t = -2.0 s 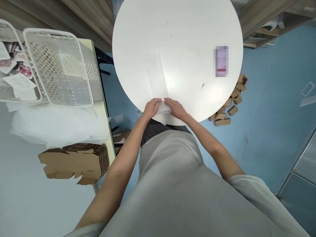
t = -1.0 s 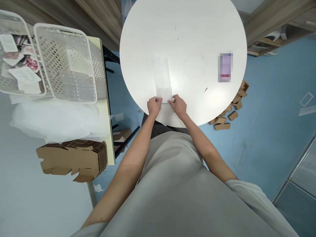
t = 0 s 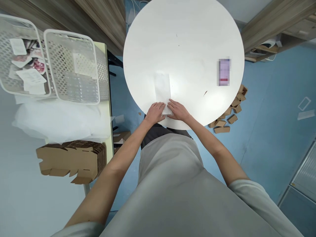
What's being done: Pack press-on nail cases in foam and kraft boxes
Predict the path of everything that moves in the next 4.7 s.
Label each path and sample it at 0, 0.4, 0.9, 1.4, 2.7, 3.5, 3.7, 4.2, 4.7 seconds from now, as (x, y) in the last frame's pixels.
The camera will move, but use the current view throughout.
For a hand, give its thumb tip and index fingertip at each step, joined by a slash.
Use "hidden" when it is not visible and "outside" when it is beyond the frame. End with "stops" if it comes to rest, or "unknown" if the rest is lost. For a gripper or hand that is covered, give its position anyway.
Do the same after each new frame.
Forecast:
white foam wrap with nail case: (163, 95) (162, 98) (162, 95) (158, 93) (162, 96) (166, 96) (165, 96) (148, 86) (134, 63)
left hand: (164, 115)/(167, 105) (166, 118)/(168, 108) (164, 105)/(162, 107) (161, 101)/(158, 99) (161, 101)/(162, 98) (160, 93)/(164, 92) (159, 94)/(163, 92) (144, 90)/(143, 87) (130, 65)/(129, 63)
right hand: (167, 115)/(166, 107) (168, 117)/(166, 110) (165, 106)/(168, 105) (160, 102)/(162, 91) (165, 101)/(165, 98) (167, 100)/(172, 100) (165, 100)/(167, 103) (149, 85)/(156, 88) (138, 62)/(141, 61)

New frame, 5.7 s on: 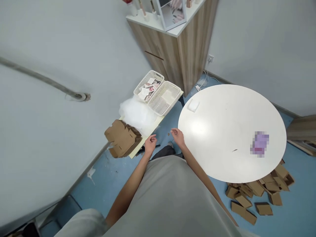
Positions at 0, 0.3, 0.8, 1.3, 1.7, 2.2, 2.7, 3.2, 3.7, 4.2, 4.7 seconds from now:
kraft cardboard mailer box: (120, 138) (120, 138) (122, 136) (122, 135) (119, 136) (122, 124) (187, 129) (205, 132) stops
left hand: (156, 140)/(157, 136) (150, 141)/(150, 137) (131, 149)/(130, 144) (126, 148)/(130, 145) (120, 149)/(124, 146) (119, 154)/(118, 142) (173, 145)/(186, 141) (193, 144)/(201, 144) (186, 142)/(193, 134) (188, 140)/(193, 128) (190, 135)/(194, 129)
right hand: (171, 130)/(171, 130) (164, 133)/(164, 133) (146, 146)/(147, 145) (144, 154)/(146, 153) (142, 157)/(144, 156) (124, 154)/(132, 146) (189, 147)/(190, 144) (213, 154)/(212, 153) (212, 135)/(216, 133) (204, 136)/(212, 133) (199, 149)/(209, 137)

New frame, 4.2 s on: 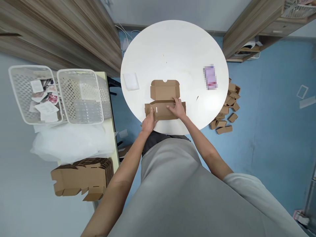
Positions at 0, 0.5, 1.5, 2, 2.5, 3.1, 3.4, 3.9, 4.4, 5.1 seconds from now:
left hand: (156, 120)/(152, 107) (154, 115)/(154, 107) (158, 110)/(155, 107) (158, 113)/(157, 113) (156, 114)/(157, 116) (156, 114)/(157, 115) (156, 114)/(157, 115) (156, 114)/(157, 116) (156, 105)/(149, 99) (135, 86)/(124, 82)
right hand: (167, 106)/(171, 97) (171, 120)/(172, 103) (172, 119)/(171, 103) (170, 120)/(171, 103) (169, 118)/(171, 103) (180, 115)/(178, 113) (174, 114)/(174, 114) (177, 111)/(175, 111) (176, 102)/(180, 99) (177, 97)/(184, 94)

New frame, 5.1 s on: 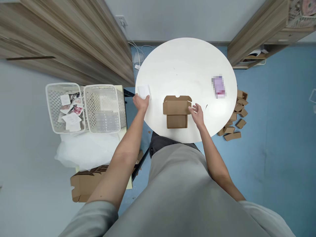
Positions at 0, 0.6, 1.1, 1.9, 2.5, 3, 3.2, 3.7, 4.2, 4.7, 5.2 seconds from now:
white foam wrap with nail case: (144, 92) (144, 91) (162, 120) (181, 122) (180, 122) (181, 125) (181, 125) (181, 125) hidden hidden hidden
kraft cardboard mailer box: (177, 112) (177, 112) (177, 112) (177, 112) (177, 112) (177, 111) (176, 111) (177, 121) (179, 128) stops
left hand: (148, 97)/(138, 93) (150, 96)/(141, 91) (161, 120)/(159, 121) (177, 122)/(175, 118) (174, 122)/(174, 121) (169, 119)/(168, 116) (164, 112)/(159, 105) (167, 120)/(161, 111) (168, 135)/(169, 125) (172, 139)/(171, 132) (172, 135)/(171, 134)
right hand: (189, 107)/(195, 103) (190, 107)/(196, 104) (159, 131)/(159, 117) (179, 120)/(181, 123) (181, 122)/(181, 123) (185, 114)/(185, 116) (186, 107)/(188, 104) (186, 119)/(186, 111) (190, 132)/(186, 121) (189, 135)/(187, 128) (189, 132)/(187, 132)

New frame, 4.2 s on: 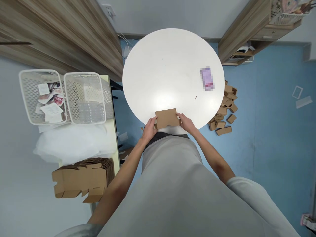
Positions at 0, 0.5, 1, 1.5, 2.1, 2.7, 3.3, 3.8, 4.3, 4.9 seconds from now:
kraft cardboard mailer box: (167, 118) (167, 119) (168, 120) (167, 120) (169, 117) (171, 117) (171, 119) (177, 138) (197, 150) (230, 143)
left hand: (157, 126)/(157, 116) (161, 130)/(160, 124) (161, 127)/(161, 127) (161, 127)/(161, 126) (160, 121)/(159, 121) (162, 117)/(158, 117) (162, 118)/(160, 114) (166, 135)/(166, 136) (185, 145)/(181, 139) (216, 140)/(215, 137)
right hand: (179, 123)/(175, 113) (178, 127)/(176, 120) (178, 124)/(177, 124) (178, 125)/(176, 124) (180, 118)/(179, 120) (179, 115)/(181, 120) (179, 117)/(179, 112) (185, 139)/(185, 134) (204, 158)/(205, 152) (231, 147)/(232, 147)

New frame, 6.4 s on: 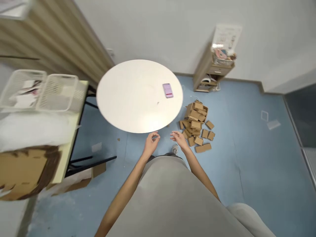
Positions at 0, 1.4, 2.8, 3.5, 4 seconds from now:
clear plastic nail case: hidden hidden (70, 95) (80, 98) (86, 104)
left hand: (159, 137)/(158, 137) (60, 117)/(64, 119) (73, 98)/(73, 92) (75, 99)/(91, 97) (81, 107)/(94, 101)
right hand: (172, 133)/(171, 132) (80, 110)/(87, 115) (78, 97)/(87, 102) (68, 102)/(84, 96) (75, 109)/(91, 99)

